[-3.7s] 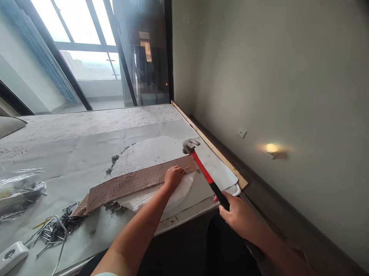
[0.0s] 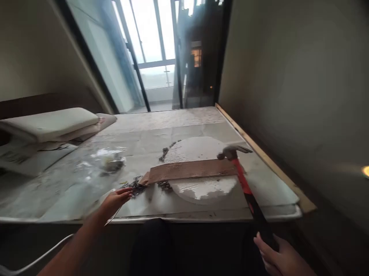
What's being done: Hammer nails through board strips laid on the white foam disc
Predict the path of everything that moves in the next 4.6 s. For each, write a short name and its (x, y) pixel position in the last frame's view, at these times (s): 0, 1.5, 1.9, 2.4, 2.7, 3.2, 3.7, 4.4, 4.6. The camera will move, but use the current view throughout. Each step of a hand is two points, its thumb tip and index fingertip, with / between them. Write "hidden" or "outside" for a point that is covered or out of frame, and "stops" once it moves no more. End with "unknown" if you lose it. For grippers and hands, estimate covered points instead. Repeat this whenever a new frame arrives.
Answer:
red and black claw hammer: hidden (267, 181) (265, 185) (261, 188) (260, 187) (263, 187) (267, 178) (266, 182) (264, 186)
left hand: (134, 192)/(134, 189) (232, 161)/(232, 164) (232, 163)/(232, 167) (230, 165)/(231, 168) stops

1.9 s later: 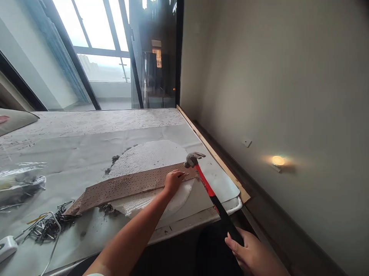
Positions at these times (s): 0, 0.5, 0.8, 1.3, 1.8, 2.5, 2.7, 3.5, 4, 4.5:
red and black claw hammer: (212, 195) (209, 201) (209, 199) (211, 198) (214, 187) (213, 192) (212, 196) (209, 199) (205, 203) (206, 201)
right hand: (222, 235)/(227, 244) (222, 241)/(226, 246) (222, 240)/(225, 244) (223, 240)/(225, 242) (229, 241)/(227, 240) (228, 242)/(227, 241) (228, 244)/(228, 243) (225, 244)/(225, 245) (223, 245)/(224, 247) (220, 243)/(220, 245)

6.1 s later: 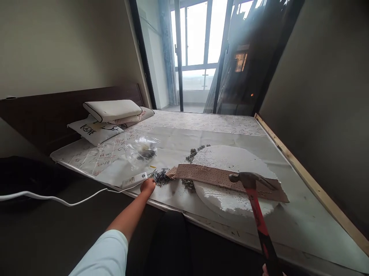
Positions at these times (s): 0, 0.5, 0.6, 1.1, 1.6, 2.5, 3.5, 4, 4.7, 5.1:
red and black claw hammer: hidden hidden hidden (317, 219) (331, 226) (324, 221) (331, 217) (308, 221) (325, 220) (321, 219)
small metal nail: hidden hidden hidden (207, 175) (268, 178) (267, 178) stops

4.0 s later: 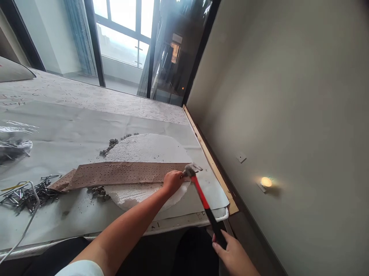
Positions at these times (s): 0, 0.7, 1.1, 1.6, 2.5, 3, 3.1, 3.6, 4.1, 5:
red and black claw hammer: (206, 206) (215, 201) (213, 200) (206, 205) (213, 194) (206, 201) (206, 203) (208, 196) (207, 202) (197, 206)
left hand: (184, 177)/(184, 179) (184, 177)/(185, 178) (184, 177)/(185, 178) (184, 177)/(184, 179) (185, 175)/(184, 176) (184, 174)/(183, 176) (184, 175)/(183, 176) (184, 175)/(184, 177) (184, 176)/(184, 177) (151, 189)/(155, 189)
right hand: (215, 241)/(213, 242) (218, 238)/(216, 239) (218, 238)/(216, 239) (216, 239)/(213, 239) (220, 236)/(216, 233) (216, 238)/(212, 236) (216, 239)/(212, 237) (215, 236)/(211, 235) (215, 240)/(211, 237) (204, 242)/(201, 240)

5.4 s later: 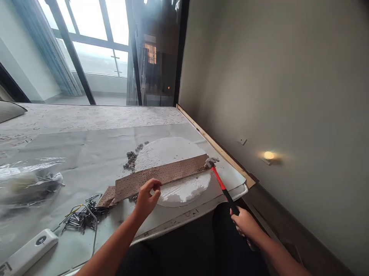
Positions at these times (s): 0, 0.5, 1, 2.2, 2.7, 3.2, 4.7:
red and black claw hammer: (224, 190) (229, 189) (224, 188) hidden hidden (230, 175) (241, 173)
small metal nail: hidden hidden hidden hidden hidden (79, 203) (206, 159)
left hand: (158, 190)/(161, 187) (142, 208)/(146, 203) (123, 225)/(124, 220) unknown

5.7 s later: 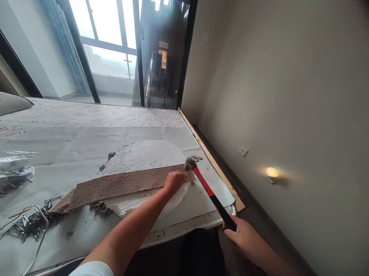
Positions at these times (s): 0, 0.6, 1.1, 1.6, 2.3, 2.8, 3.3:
red and black claw hammer: (211, 195) (215, 191) (205, 201) (211, 193) (208, 201) (213, 194) (210, 201)
right hand: (227, 230)/(224, 229) (225, 230)/(223, 230) (222, 233)/(220, 233) (222, 229)/(218, 229) (219, 233)/(217, 234) (221, 232)/(217, 232) (219, 236)/(214, 236)

